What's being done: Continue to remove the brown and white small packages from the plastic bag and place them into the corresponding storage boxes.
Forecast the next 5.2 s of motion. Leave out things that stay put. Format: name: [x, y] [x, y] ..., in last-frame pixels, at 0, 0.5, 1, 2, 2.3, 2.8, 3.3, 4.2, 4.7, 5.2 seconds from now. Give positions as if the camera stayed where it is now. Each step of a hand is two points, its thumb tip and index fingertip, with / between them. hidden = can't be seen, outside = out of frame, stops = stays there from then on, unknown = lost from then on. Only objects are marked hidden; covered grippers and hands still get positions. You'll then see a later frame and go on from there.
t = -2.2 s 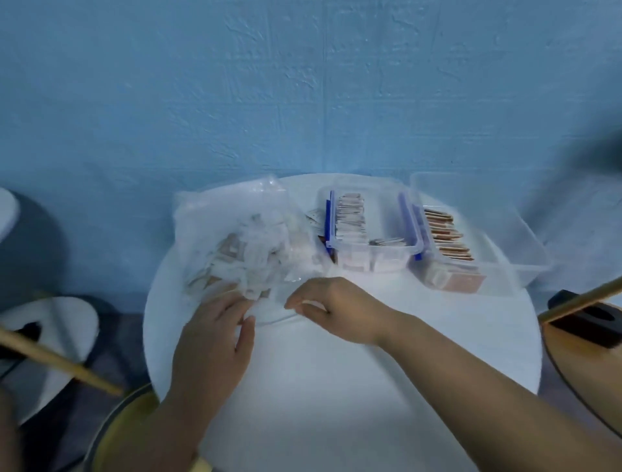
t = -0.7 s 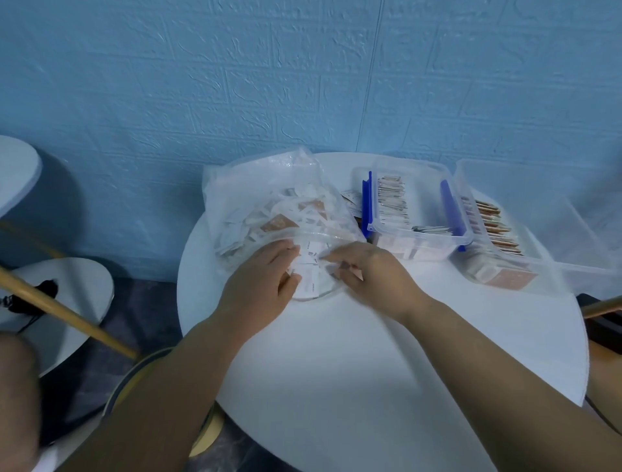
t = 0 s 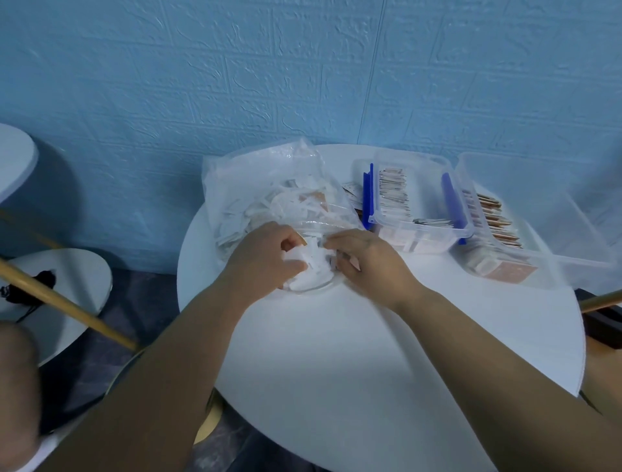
stack of white packets: [307, 264] [299, 243] [301, 211] [287, 272] [292, 273] [411, 300] [403, 304] [411, 305] [409, 304] [455, 219]
left hand: [301, 260]/[300, 246] [287, 234]/[282, 227] [294, 204]/[290, 194] [291, 264]/[272, 251] [293, 267]/[283, 248] [390, 307]/[419, 285] [403, 309]/[385, 265] [396, 302]/[388, 261] [403, 311]/[391, 308] [433, 228]/[414, 216]
right hand: [333, 258]/[322, 243] [309, 264]/[319, 241] [361, 232]/[366, 219] [316, 275]/[333, 250] [359, 263]/[365, 255] [417, 309]/[438, 283] [410, 310]/[409, 285] [414, 310]/[405, 287] [414, 311]/[402, 294] [449, 223]/[442, 207]

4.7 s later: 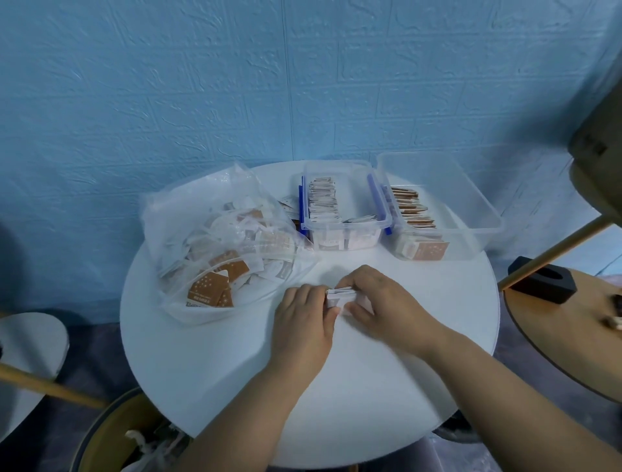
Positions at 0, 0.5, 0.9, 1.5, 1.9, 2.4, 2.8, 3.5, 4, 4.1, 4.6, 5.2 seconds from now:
stack of white packets: [340, 296] [365, 213] [354, 192] [352, 209] [355, 209] [351, 204] hidden hidden hidden hidden hidden hidden
stack of brown packets: [212, 287] [212, 287] [212, 287] [212, 287] [212, 287] [212, 287] [212, 287] [227, 269] [193, 266] [193, 266] [214, 269] [204, 268]
left hand: [337, 304]/[329, 303] [348, 224]/[335, 216] [340, 229]/[310, 209] [342, 232]/[307, 207] [333, 236]/[310, 205] [229, 289]/[232, 287] [244, 298]/[250, 287] [228, 271]/[217, 264] [189, 262]/[190, 264] [190, 262]/[192, 264] [209, 263]/[210, 259] [196, 259]/[192, 255]
right hand: [348, 301]/[336, 288] [364, 217]/[354, 204] [358, 195]/[350, 186] [351, 213]/[345, 207] [347, 208]/[345, 210] [283, 268]/[282, 272] [276, 262]/[259, 245] [270, 272]/[265, 241] [277, 256]/[267, 249] [283, 235]/[275, 229] [222, 268]/[226, 259] [265, 264]/[266, 256]

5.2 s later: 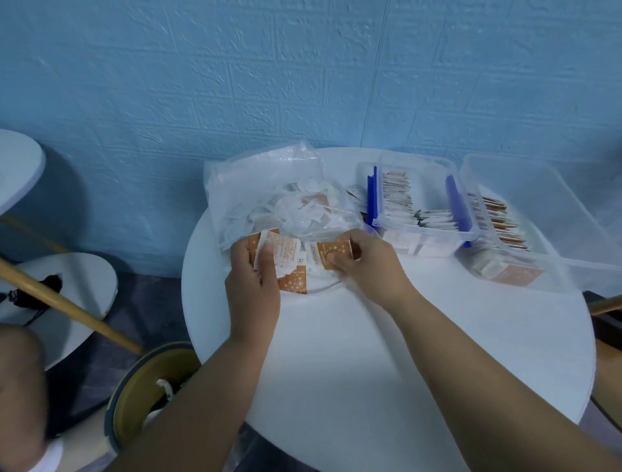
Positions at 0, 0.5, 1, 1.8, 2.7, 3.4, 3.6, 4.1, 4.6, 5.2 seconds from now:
stack of brown packets: [276, 252] [398, 301] [420, 317] [423, 319] [408, 316] [537, 234] [544, 192] [485, 188] [486, 195] [493, 195]
left hand: [267, 241]/[261, 235] [368, 277]/[378, 276] [367, 293]/[380, 268] [405, 313]/[416, 305] [391, 315]/[388, 277] [515, 232]/[494, 221] [522, 241]/[493, 219] [516, 241]/[485, 220] [522, 237]/[486, 218] [509, 239]/[496, 222]
right hand: [331, 256]/[334, 248] [395, 303]/[405, 287] [417, 319]/[425, 309] [413, 317]/[426, 285] [412, 322]/[403, 295] [534, 236]/[539, 219] [549, 197]/[548, 184] [490, 192]/[487, 186] [478, 197]/[480, 192] [491, 186]/[483, 179]

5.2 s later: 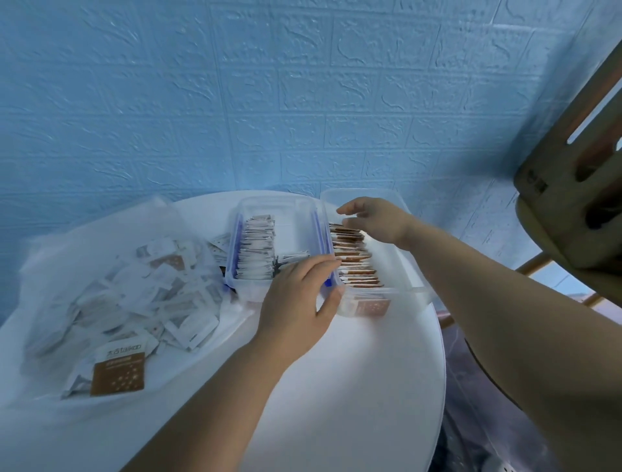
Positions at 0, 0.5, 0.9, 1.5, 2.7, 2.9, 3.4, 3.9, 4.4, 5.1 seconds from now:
stack of brown packets: [119, 370] [119, 370] [119, 370] [133, 365] [111, 337] [96, 338] [78, 328] [76, 331] [81, 334] [213, 376]
left hand: [344, 280]/[339, 261] [127, 388]/[138, 363] [119, 402]/[137, 378] [137, 372]/[131, 336] [85, 337]/[95, 323] [68, 340]/[83, 323] [80, 338]/[66, 321] [77, 342]/[70, 329] [79, 345]/[72, 329] [189, 365]/[208, 354]
right hand: [342, 221]/[337, 214] [203, 368]/[189, 362] [177, 384]/[183, 367] [186, 348]/[185, 317] [153, 330]/[144, 336] [154, 318]/[145, 323] [146, 345]/[157, 325] [135, 350]/[151, 330] [150, 335]/[160, 338] [236, 373]/[236, 337]

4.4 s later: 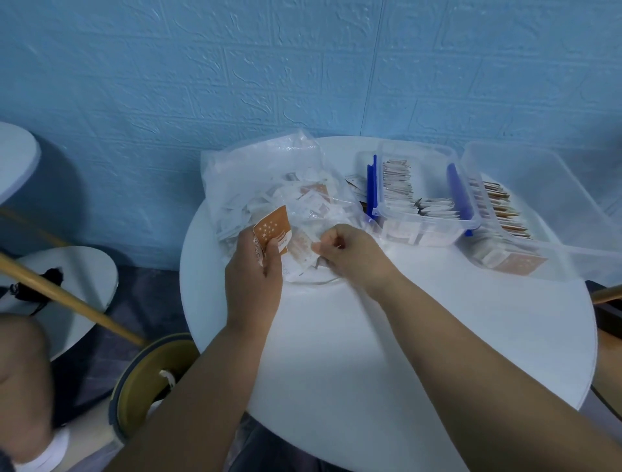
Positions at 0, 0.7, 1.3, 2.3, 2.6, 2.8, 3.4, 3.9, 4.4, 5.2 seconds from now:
stack of brown packets: [273, 229] [379, 284] [388, 305] [387, 309] [389, 315] [391, 309] [398, 304] [394, 307] [402, 312] [404, 313]
left hand: [273, 236]/[261, 225] [361, 270]/[379, 265] [377, 298]/[392, 289] [380, 294]/[391, 286] [386, 304]/[402, 286] [381, 301]/[389, 283] [375, 296]/[377, 300] [372, 293]/[379, 292] [404, 319]/[402, 293] [399, 319]/[396, 293]
right hand: [312, 244]/[324, 247] [391, 289]/[394, 259] [390, 300]/[388, 285] [405, 295]/[399, 289] [408, 295]/[401, 300] [419, 290]/[414, 296] [434, 292]/[427, 293] [401, 315]/[409, 294] [403, 321]/[414, 274] [408, 321]/[401, 298]

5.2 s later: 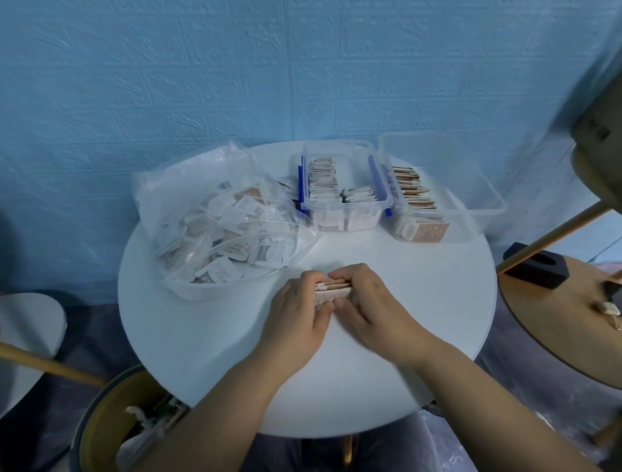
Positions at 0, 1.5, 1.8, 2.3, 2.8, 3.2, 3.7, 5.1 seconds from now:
stack of brown packets: [332, 290] [396, 158] stops
bunch of white packets: hidden hidden hidden hidden hidden [234, 270] [237, 270] [197, 250]
left hand: [331, 296]/[326, 274] [419, 203]/[397, 185] [419, 203]/[396, 183] [419, 204]/[398, 187] [331, 223]/[334, 222] [236, 297]/[223, 284] [233, 277]/[231, 254] [193, 247]/[180, 235]
right hand: [336, 296]/[330, 277] [399, 162]/[395, 156] [393, 160]/[389, 162] [393, 158]/[387, 158] [366, 151]/[358, 153] [267, 266]/[257, 252] [271, 269]/[265, 253] [251, 266]/[239, 264]

